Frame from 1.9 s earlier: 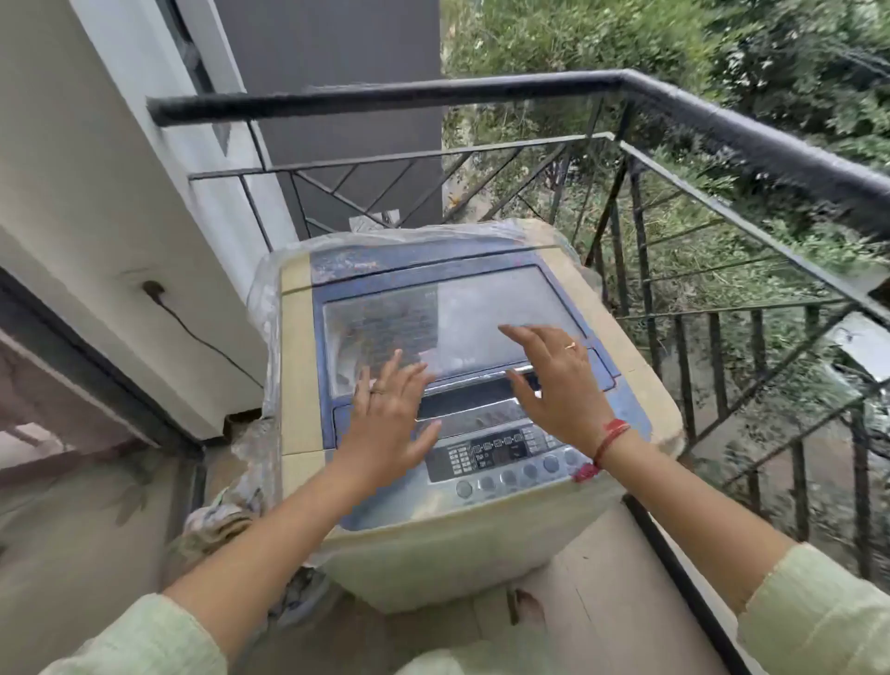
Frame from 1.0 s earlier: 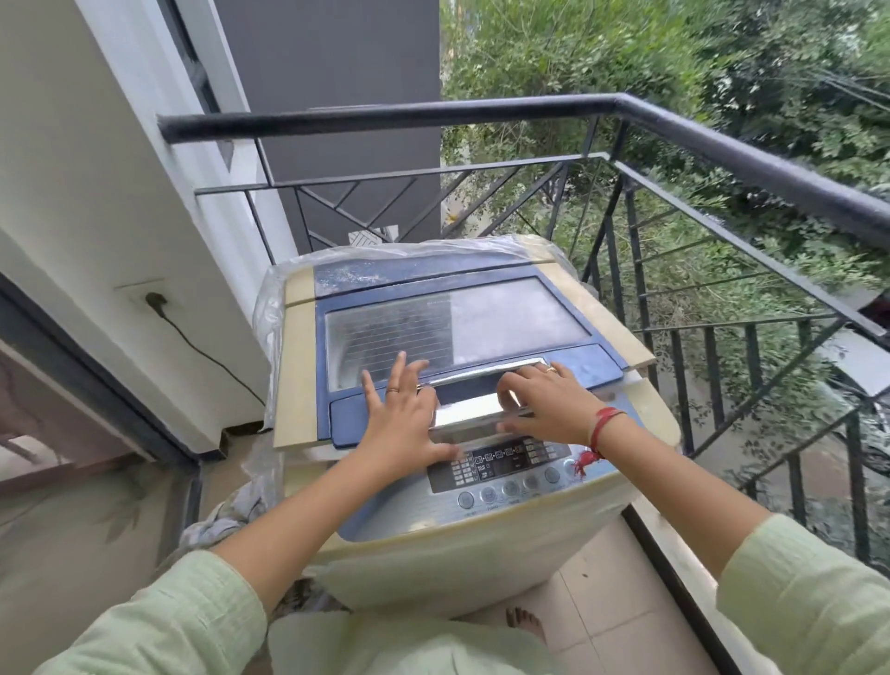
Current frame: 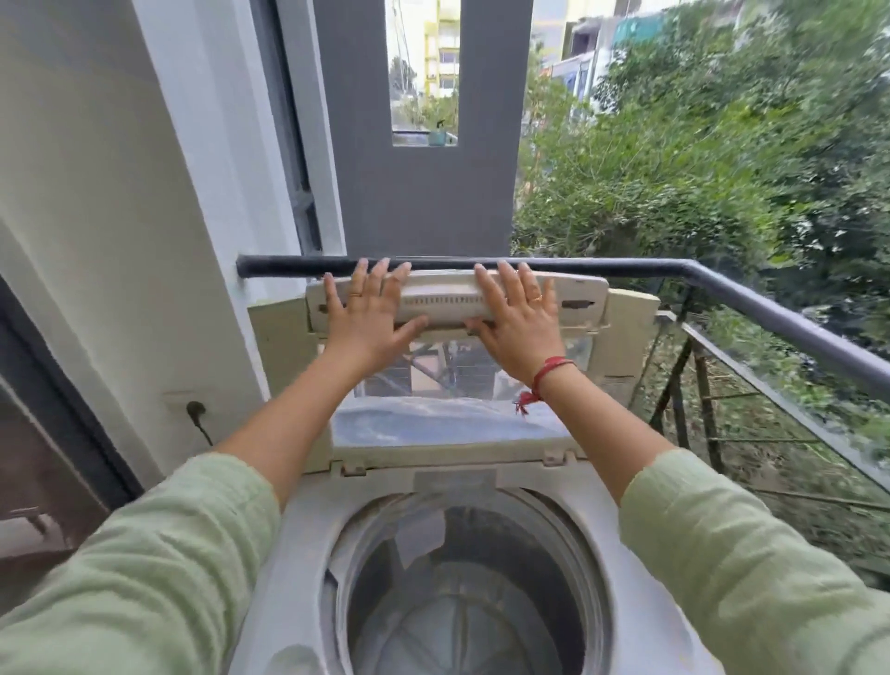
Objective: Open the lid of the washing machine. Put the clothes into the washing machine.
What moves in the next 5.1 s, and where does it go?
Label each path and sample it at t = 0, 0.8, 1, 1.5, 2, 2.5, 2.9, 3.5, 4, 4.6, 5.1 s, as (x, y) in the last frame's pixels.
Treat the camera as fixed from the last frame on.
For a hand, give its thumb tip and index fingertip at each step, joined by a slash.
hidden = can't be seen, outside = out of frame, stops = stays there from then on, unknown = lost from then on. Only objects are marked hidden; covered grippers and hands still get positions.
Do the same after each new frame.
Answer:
washing machine lid with window: (448, 373) (455, 366) (458, 373) (458, 382) (458, 387) (113, 443) stops
left hand: (425, 311)/(403, 262) (426, 330)/(416, 262) (427, 353)/(420, 277) (444, 361)/(425, 285) (441, 384)/(421, 309) (339, 563)/(335, 549) outside outside outside outside outside
right hand: (472, 316)/(482, 267) (470, 306)/(481, 259) (470, 311)/(486, 260) (473, 347)/(493, 288) (475, 360)/(500, 295) (429, 581)/(416, 550) outside/(286, 657) outside outside outside (82, 581)/(104, 579)

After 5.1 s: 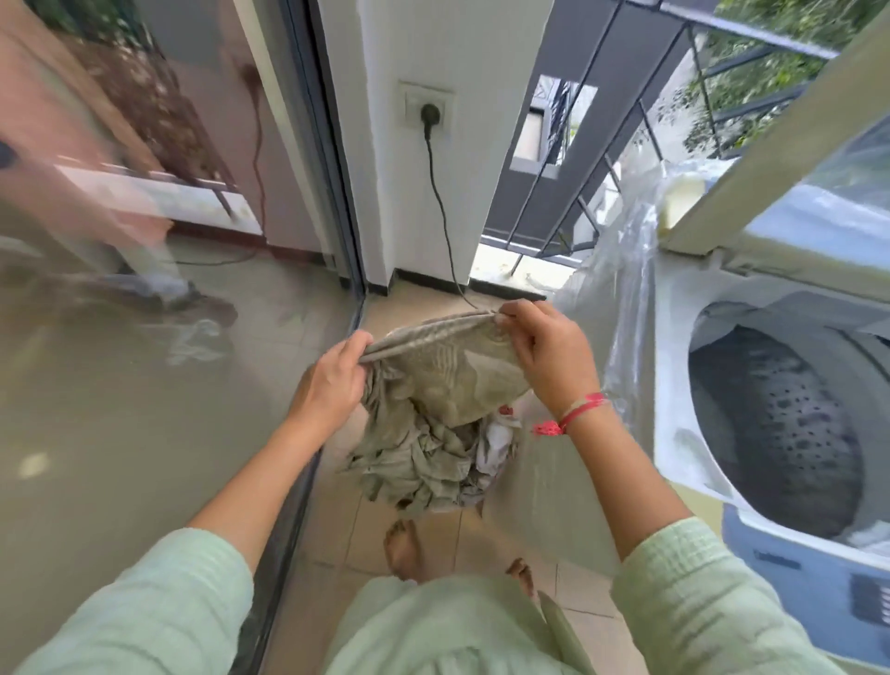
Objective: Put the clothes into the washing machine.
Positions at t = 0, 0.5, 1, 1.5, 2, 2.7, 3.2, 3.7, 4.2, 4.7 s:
olive patterned bedsheet: (434, 404) (450, 370) (436, 424) (429, 327) (415, 377) (433, 380) (371, 302) (423, 345) (492, 413) (437, 341)
left hand: (360, 364)/(374, 348) (337, 249)/(353, 228) (320, 300)/(346, 289) (212, 276)/(232, 252) (263, 372)/(265, 359) (482, 127)/(459, 163) outside (273, 235)/(267, 249) (505, 302)/(502, 267) outside
right hand: (506, 313)/(504, 313) (607, 140)/(597, 142) (577, 323)/(569, 327) outside (503, 208)/(547, 211) (582, 232)/(620, 217) (627, 260)/(608, 242) (720, 120)/(724, 84) (617, 190)/(624, 212) (602, 286)/(599, 285)

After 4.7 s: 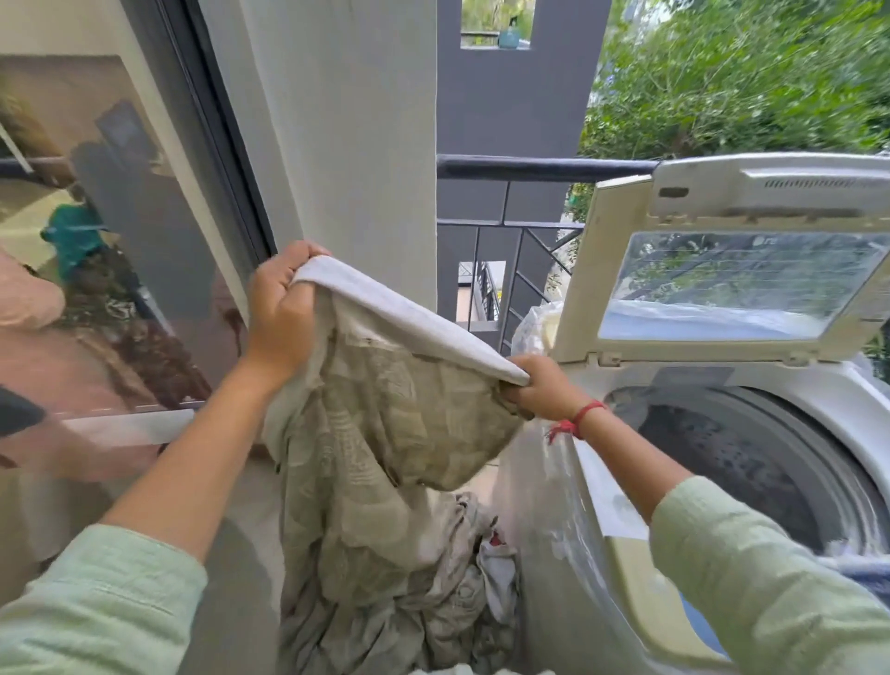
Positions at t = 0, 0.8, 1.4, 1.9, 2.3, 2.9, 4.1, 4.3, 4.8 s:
olive patterned bedsheet: (389, 452) (374, 492) (425, 328) (496, 339) (798, 344) (654, 473) (570, 402) (664, 349) (571, 454)
left hand: (300, 272)/(323, 280) (276, 404)/(259, 393) (311, 61)/(312, 73) (426, 166)/(409, 189) (738, 257)/(740, 232) (657, 397)/(641, 373) (485, 425)/(501, 377) (567, 366)/(579, 323) (540, 451)/(519, 412)
right hand: (507, 395)/(504, 394) (500, 390)/(485, 362) (674, 139)/(659, 110) (726, 194)/(718, 158) outside (761, 430)/(759, 400) (707, 345)/(668, 315) (818, 314)/(794, 280) (657, 430)/(644, 404)

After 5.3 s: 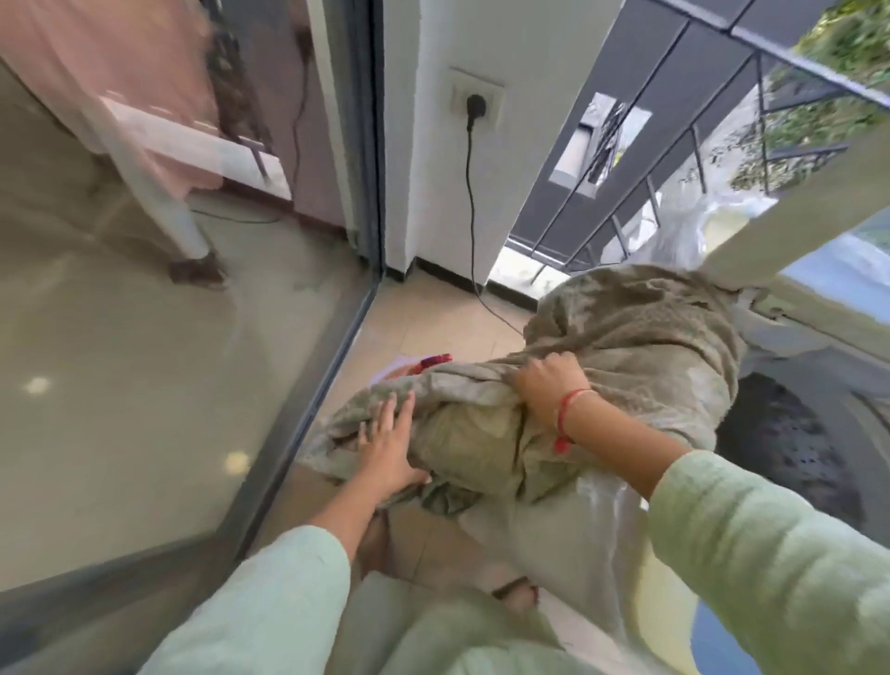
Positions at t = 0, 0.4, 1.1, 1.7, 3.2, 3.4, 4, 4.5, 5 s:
olive patterned bedsheet: (535, 418) (531, 414) (515, 373) (679, 376) (803, 328) (866, 393) (727, 390) (613, 388) outside
left hand: (430, 477)/(405, 391) (435, 381)/(440, 358) (357, 299)/(373, 270) (538, 272)/(546, 266) (630, 251)/(692, 190) (728, 295)/(818, 243) outside (551, 411)/(540, 338) outside
right hand: (522, 374)/(504, 366) (555, 336)/(558, 323) (710, 301)/(685, 280) outside outside outside (842, 500)/(851, 456) (655, 375)/(654, 329) outside

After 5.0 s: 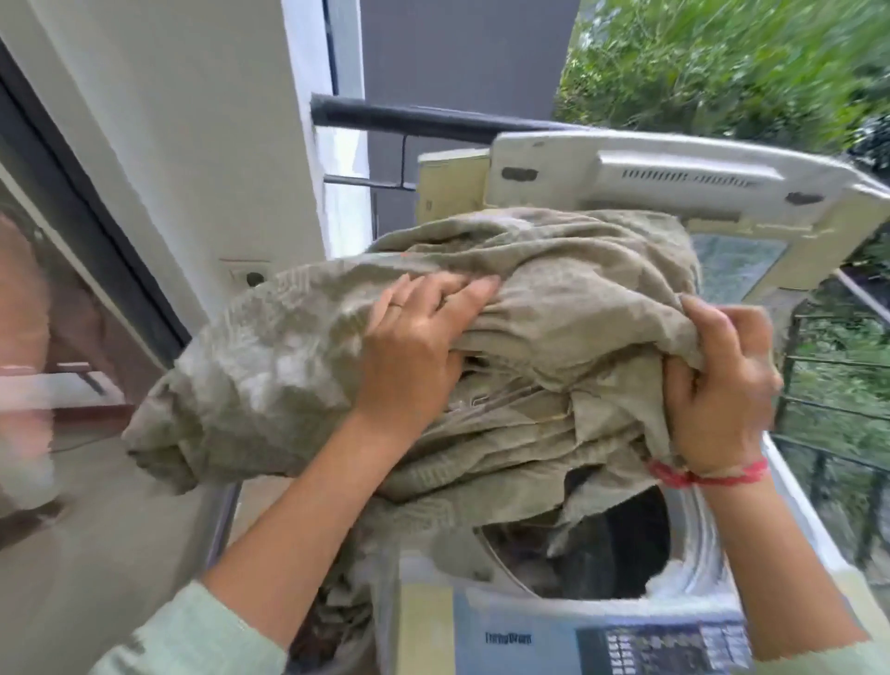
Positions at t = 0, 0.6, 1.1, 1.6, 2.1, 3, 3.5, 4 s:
olive patterned bedsheet: (487, 362) (408, 443) (447, 428) (522, 486) (470, 490) (393, 464) (476, 441) (395, 460)
left hand: (456, 322)/(481, 276) (372, 441)/(301, 370) (421, 410)/(385, 336) (478, 444)/(472, 380) (470, 445)/(465, 411) (291, 358)/(285, 374) (342, 356)/(319, 381) (327, 431)/(305, 455)
right hand: (678, 336)/(687, 299) (455, 407)/(487, 337) (610, 373)/(605, 328) (707, 455)/(680, 413) (615, 556)/(604, 536) (503, 466)/(466, 434) (655, 484)/(632, 457) (429, 457)/(439, 389)

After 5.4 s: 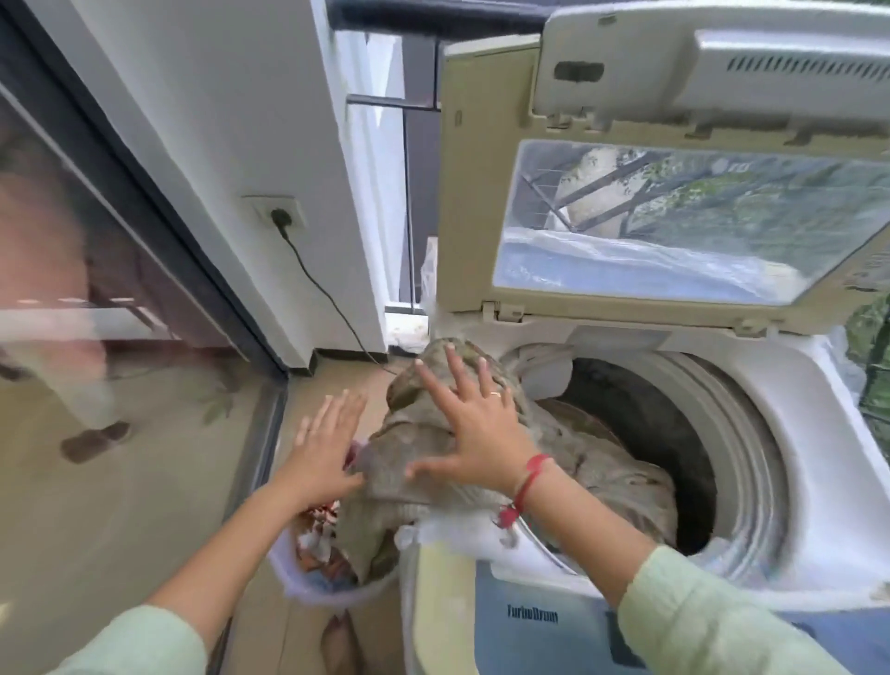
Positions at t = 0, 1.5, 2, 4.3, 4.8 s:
olive patterned bedsheet: (515, 459) (508, 453) (672, 404) (553, 491) (581, 503)
left hand: (371, 467)/(360, 387) (415, 419)/(429, 363) (602, 360)/(656, 349) (506, 478)/(513, 430) (591, 493)/(564, 426)
right hand: (410, 457)/(414, 366) (486, 421)/(480, 391) (832, 412)/(805, 365) (585, 475)/(585, 452) (605, 486)/(596, 452)

